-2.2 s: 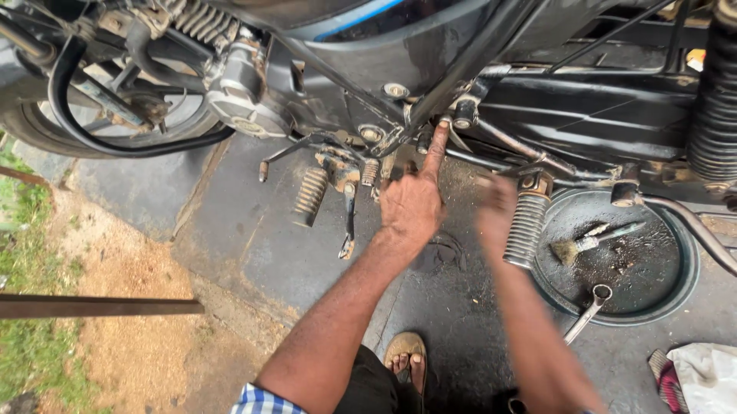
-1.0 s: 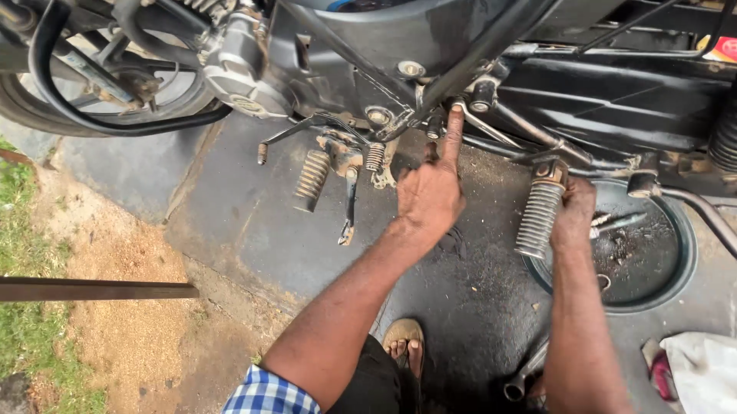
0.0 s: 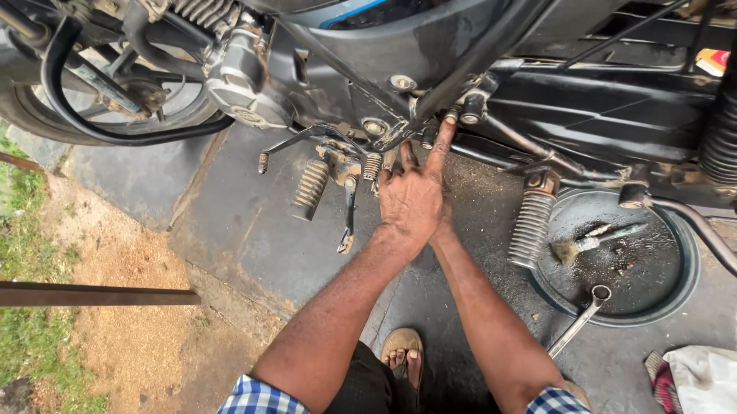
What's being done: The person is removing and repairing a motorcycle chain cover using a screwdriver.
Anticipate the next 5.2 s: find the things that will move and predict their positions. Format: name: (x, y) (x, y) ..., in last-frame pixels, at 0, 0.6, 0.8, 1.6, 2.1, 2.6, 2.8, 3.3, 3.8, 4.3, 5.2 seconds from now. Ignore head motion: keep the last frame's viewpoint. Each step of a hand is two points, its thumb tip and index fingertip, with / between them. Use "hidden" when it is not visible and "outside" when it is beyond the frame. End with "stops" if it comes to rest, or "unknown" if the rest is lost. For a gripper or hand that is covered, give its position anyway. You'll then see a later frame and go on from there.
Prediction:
small silver ring spanner: hidden (506, 139) (483, 141) (492, 148) (498, 153) (469, 149) (480, 148) (505, 146) (472, 144) (476, 143) (483, 142)
left hand: (435, 176)/(445, 119) (455, 198)/(442, 118) (450, 192)/(441, 120) (430, 178)/(448, 120) (459, 192)/(442, 116) (444, 189)/(449, 120) (448, 175)/(448, 120) (452, 196)/(449, 119) (450, 189)/(451, 118) (442, 173)/(451, 122) (454, 188)/(452, 118)
right hand: (429, 177)/(423, 170) (559, 171)/(544, 172) (542, 181)/(521, 173) (432, 179)/(422, 166) (550, 190)/(542, 187) (482, 187)/(480, 181) (447, 181)/(441, 176) (547, 183)/(540, 187) (492, 180)/(490, 176) (433, 177)/(428, 167) (509, 178)/(504, 175)

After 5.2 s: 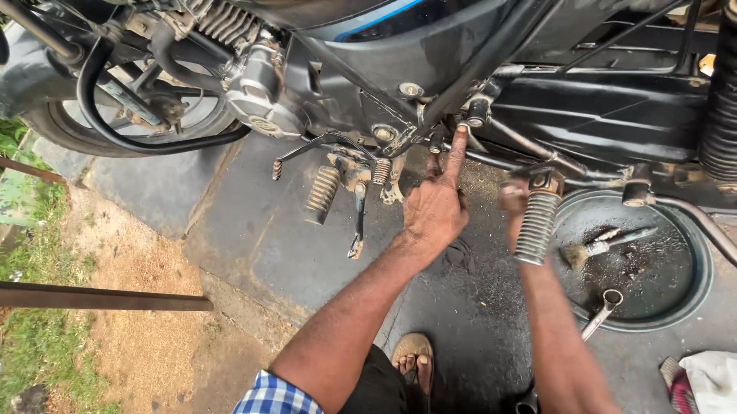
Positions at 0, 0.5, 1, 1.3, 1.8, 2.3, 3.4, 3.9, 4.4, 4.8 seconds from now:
small silver ring spanner: (486, 154) (472, 165) (458, 175) (468, 169) (486, 160) (505, 149) (506, 153) (501, 246) (478, 345) (506, 359)
left hand: (457, 200)/(452, 130) (447, 186)/(455, 134) (453, 194)/(451, 132) (449, 192)/(446, 131) (453, 190)/(447, 126) (472, 195)/(449, 123) (468, 189)/(448, 126) (465, 133)/(451, 128) (447, 111)/(453, 128) (454, 126)/(444, 125)
right hand: (513, 190)/(508, 186) (438, 189)/(436, 179) (448, 191)/(445, 184) (438, 190)/(435, 177) (447, 189)/(445, 178) (542, 184)/(540, 184) (557, 189)/(550, 183) (525, 272)/(523, 273) (503, 337)/(519, 337) (616, 249)/(597, 242)

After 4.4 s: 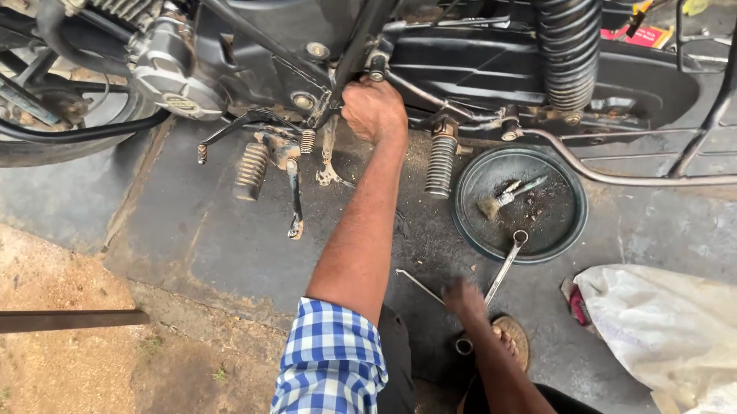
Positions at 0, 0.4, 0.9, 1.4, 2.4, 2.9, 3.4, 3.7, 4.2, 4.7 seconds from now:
small silver ring spanner: (424, 289) (440, 288) stops
black lower chain cover half: (530, 133) (530, 133) (508, 146) (511, 162) (514, 236) (526, 245) (517, 281) (474, 273) (496, 318) (402, 246)
left hand: (369, 75)/(376, 91) (376, 88)/(369, 89) (364, 96)/(370, 98) (365, 105)/(368, 100) (368, 108)/(378, 112) (459, 249)/(469, 208) (446, 235)/(443, 225) (400, 220)/(415, 211) (414, 263)/(422, 256) (349, 275)/(337, 273)
right hand: (444, 281)/(458, 280) (514, 182)/(500, 179) (575, 114)/(571, 118) (637, 158)/(611, 139) (634, 236)/(611, 224) (655, 264)/(632, 247) (603, 243)/(583, 248) (573, 228)/(524, 216) (585, 231)/(528, 225) (503, 233)/(466, 243)

